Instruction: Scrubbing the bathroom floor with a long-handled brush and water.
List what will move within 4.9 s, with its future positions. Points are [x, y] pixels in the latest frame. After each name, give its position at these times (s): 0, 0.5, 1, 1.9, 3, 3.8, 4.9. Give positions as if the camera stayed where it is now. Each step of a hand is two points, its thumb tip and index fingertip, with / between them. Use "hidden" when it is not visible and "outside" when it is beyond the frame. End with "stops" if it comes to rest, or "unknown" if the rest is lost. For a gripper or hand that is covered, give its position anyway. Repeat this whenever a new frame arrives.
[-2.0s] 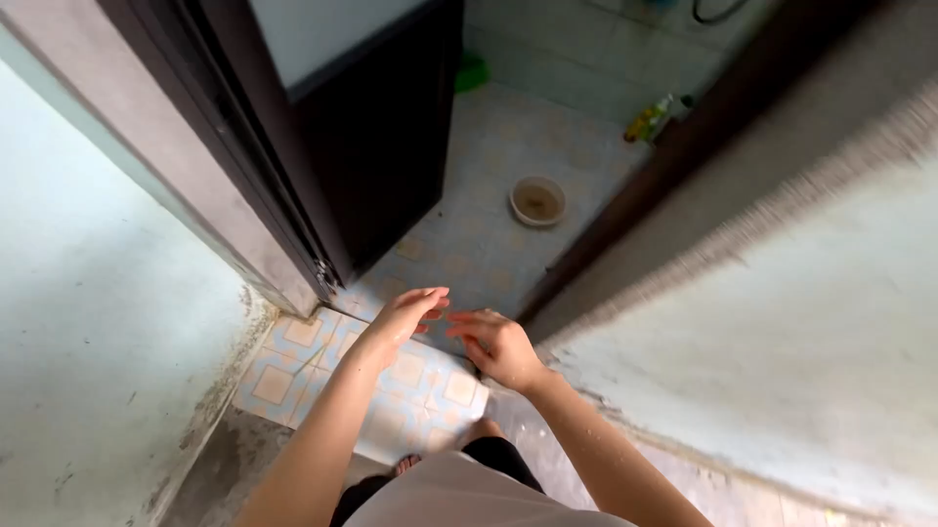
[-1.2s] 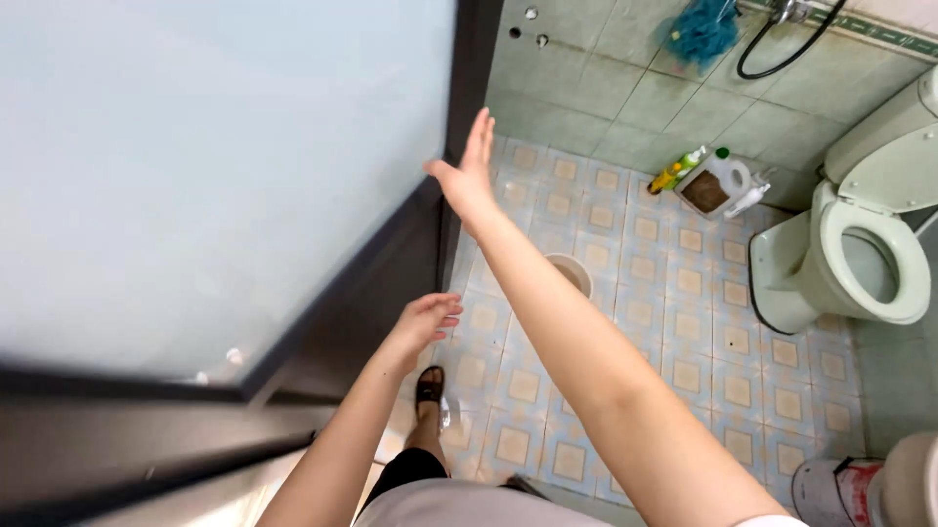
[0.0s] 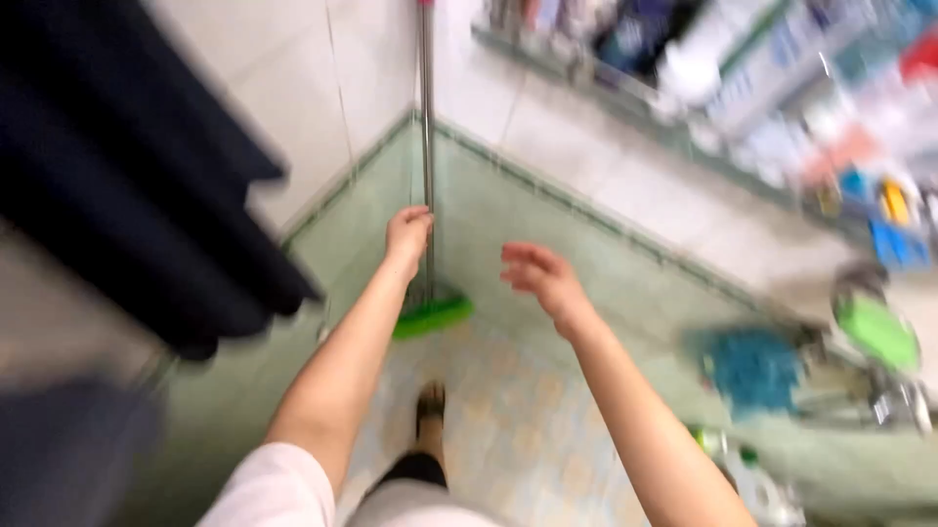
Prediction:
long-handled green brush with pink grip: [428, 183] [425, 183] [445, 245] [463, 292] [552, 299] [540, 298] [539, 297]
left hand: [427, 220]/[428, 214] [448, 146]/[444, 150] [479, 216]/[475, 215] [511, 271]/[507, 266] [568, 280]/[569, 274] [555, 287]/[554, 280] [546, 289]/[549, 283]
right hand: [518, 266]/[507, 250] [485, 147]/[482, 123] [517, 138]/[526, 140] [560, 237]/[568, 245] [635, 224]/[643, 233] [620, 230]/[632, 237] [627, 251]/[638, 257]

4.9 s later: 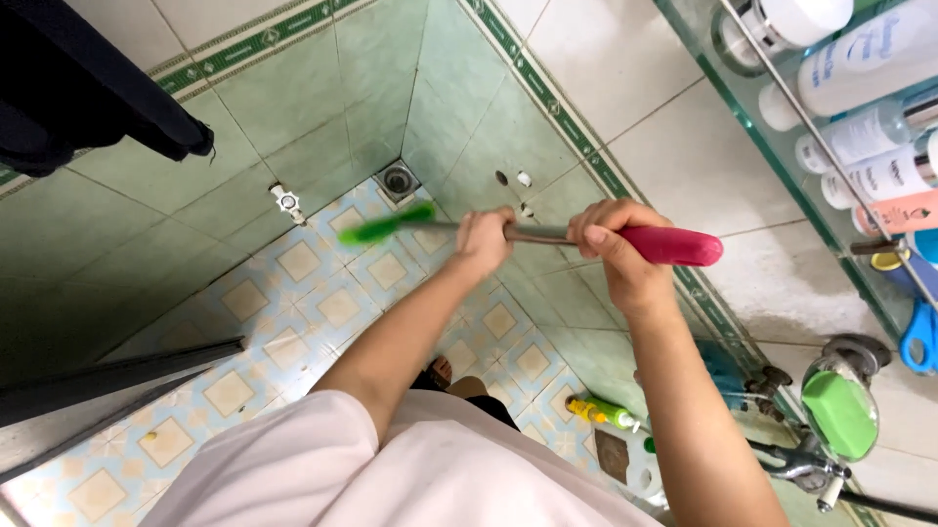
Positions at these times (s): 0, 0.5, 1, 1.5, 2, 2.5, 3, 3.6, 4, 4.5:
long-handled green brush with pink grip: [516, 233] [524, 240] [487, 240] [540, 225] [518, 342] [481, 386] outside [310, 366] [234, 433] [214, 447]
dark door with frosted glass panel: [95, 403] [95, 403] [95, 403] [95, 403] [95, 403] [95, 403] [95, 403] [95, 403] [95, 403] outside
left hand: [506, 233]/[511, 227] [522, 242]/[525, 236] [492, 242]/[495, 235] [557, 231]/[540, 218] [507, 324]/[507, 316] [486, 340]/[482, 330] [258, 484]/[252, 475] [356, 303]/[351, 290] [274, 392]/[267, 383] [227, 355]/[185, 329]
right hand: [591, 232]/[602, 245] [616, 219]/[621, 232] [542, 238]/[548, 254] [613, 176]/[615, 184] [608, 313]/[627, 335] [592, 374]/[604, 383] [284, 510]/[309, 524] [205, 454]/[231, 458] [183, 384]/[211, 392] [132, 132]/[247, 196]

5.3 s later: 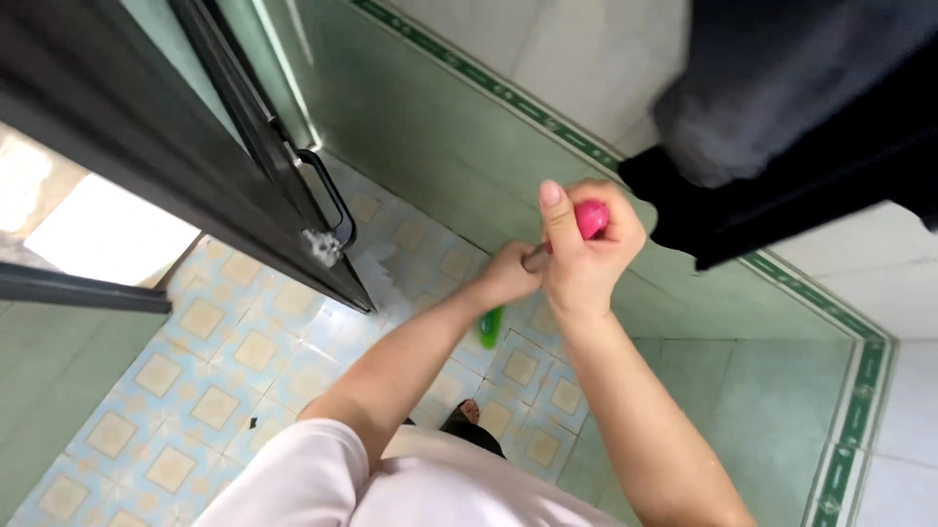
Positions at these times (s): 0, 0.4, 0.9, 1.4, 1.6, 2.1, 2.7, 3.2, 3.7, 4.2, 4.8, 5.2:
long-handled green brush with pink grip: [533, 261] [400, 175] [313, 166] [263, 137] [254, 120] [235, 181] [228, 178] [151, 291] [406, 355] [588, 388] [604, 355] [563, 356]
dark door with frosted glass panel: [198, 132] outside outside outside outside outside outside outside [136, 198] [392, 180] stops
left hand: [552, 269]/[542, 272] [438, 160]/[430, 185] [366, 144]/[365, 168] [315, 125]/[319, 148] [313, 95]/[322, 130] [286, 159]/[290, 178] [282, 164]/[282, 173] [74, 350]/outside [206, 319]/[112, 331] [607, 355]/[592, 331] [583, 351]/[584, 343] [543, 352]/[542, 347]
right hand: [548, 185]/[561, 210] [379, 85]/[406, 122] [237, 62]/[267, 86] [181, 56]/[227, 73] outside/[213, 39] [139, 146]/[185, 148] [146, 187]/[184, 178] [149, 136]/[222, 170] [415, 280]/[459, 306] [629, 432]/[657, 460] [768, 352]/[768, 377] [733, 360]/[735, 382]

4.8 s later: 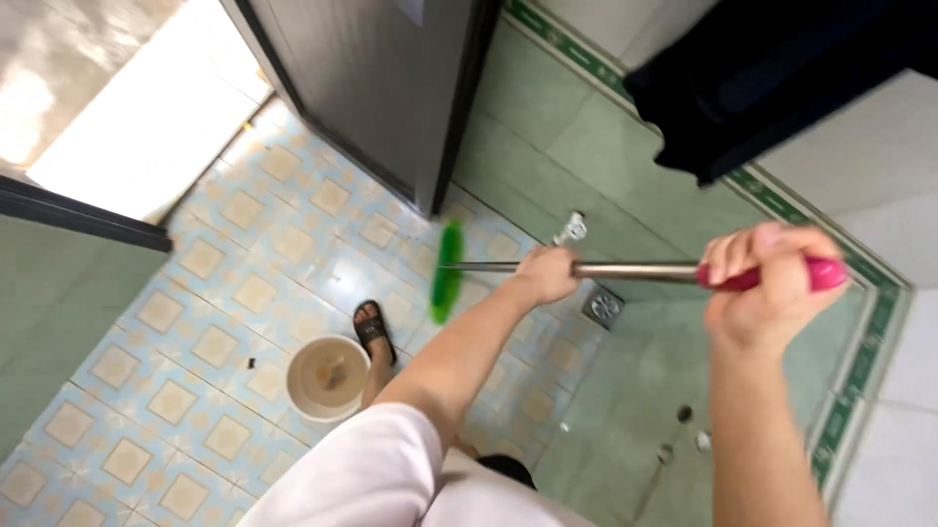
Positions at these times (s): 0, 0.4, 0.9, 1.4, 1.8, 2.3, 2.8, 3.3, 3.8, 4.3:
long-handled green brush with pink grip: [583, 269] [541, 271] [426, 220] [311, 133] [306, 160] [291, 150] [131, 511] outside outside outside
left hand: [568, 279]/[570, 272] [526, 279]/[527, 275] [432, 238]/[429, 233] [335, 159]/[337, 153] [331, 191]/[333, 191] [321, 151]/[316, 167] [157, 463]/[183, 469] outside outside outside
right hand: [749, 235]/[746, 261] [712, 251]/[711, 274] [537, 232]/[527, 248] [434, 163]/[425, 166] [416, 182]/[408, 186] [424, 41]/[410, 54] outside/[13, 385] outside outside outside

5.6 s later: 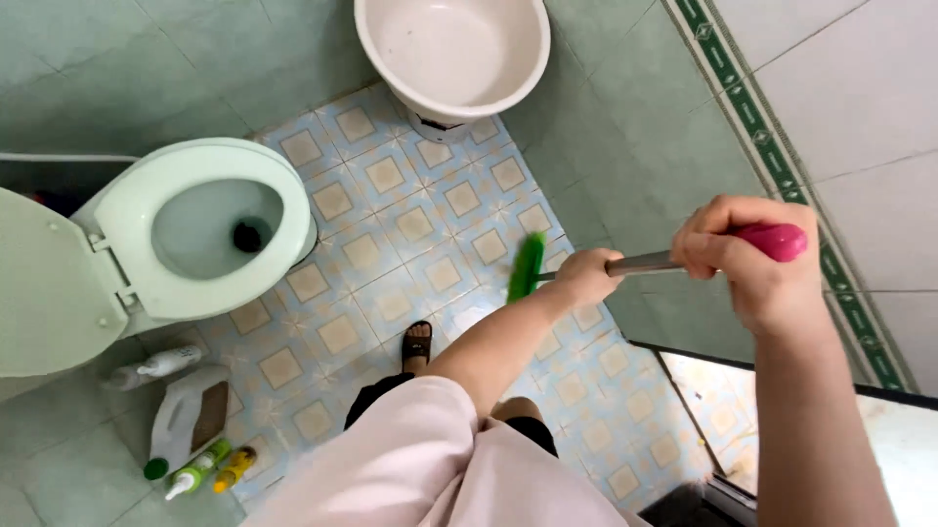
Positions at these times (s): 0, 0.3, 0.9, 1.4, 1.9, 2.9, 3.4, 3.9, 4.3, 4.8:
long-handled green brush with pink grip: [616, 266] [546, 181] [536, 107] [697, 165] [680, 243] outside outside outside outside outside
left hand: [622, 274]/[619, 279] [551, 188]/[551, 196] [528, 143]/[533, 138] [685, 211]/[670, 216] [642, 262]/[659, 256] outside outside outside [635, 523]/[634, 520] outside
right hand: [716, 248]/[721, 263] [788, 109]/[789, 127] [622, 53]/[640, 57] [831, 91]/[840, 96] [872, 239]/[849, 268] outside outside outside outside outside

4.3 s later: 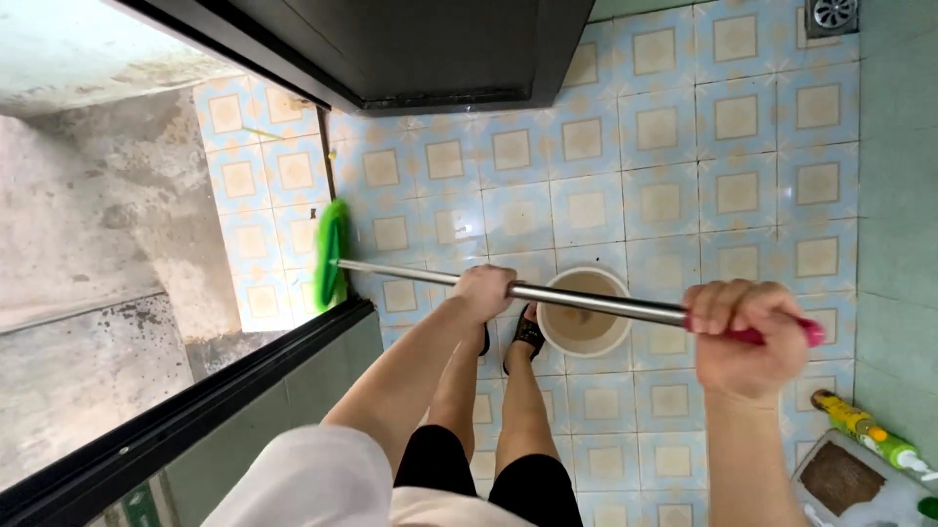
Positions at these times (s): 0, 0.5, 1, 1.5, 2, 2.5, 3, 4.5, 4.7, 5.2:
long-handled green brush with pink grip: [516, 290] [572, 253] [512, 205] [528, 229] [395, 253] [341, 178] [317, 132] [181, 248] [12, 201] outside
left hand: [509, 297]/[506, 294] [571, 261]/[563, 255] [509, 203]/[501, 207] [520, 222]/[518, 225] [405, 255]/[402, 232] [381, 186]/[395, 180] [387, 140]/[403, 130] [257, 240]/[266, 239] [151, 200]/[154, 189] [54, 224]/[44, 222]
right hand: [759, 311]/[743, 336] outside/[874, 361] [790, 243]/[765, 261] [800, 258]/[777, 277] [500, 286]/[496, 296] [452, 192]/[448, 197] [565, 14]/[559, 162] [183, 221]/[192, 250] outside outside

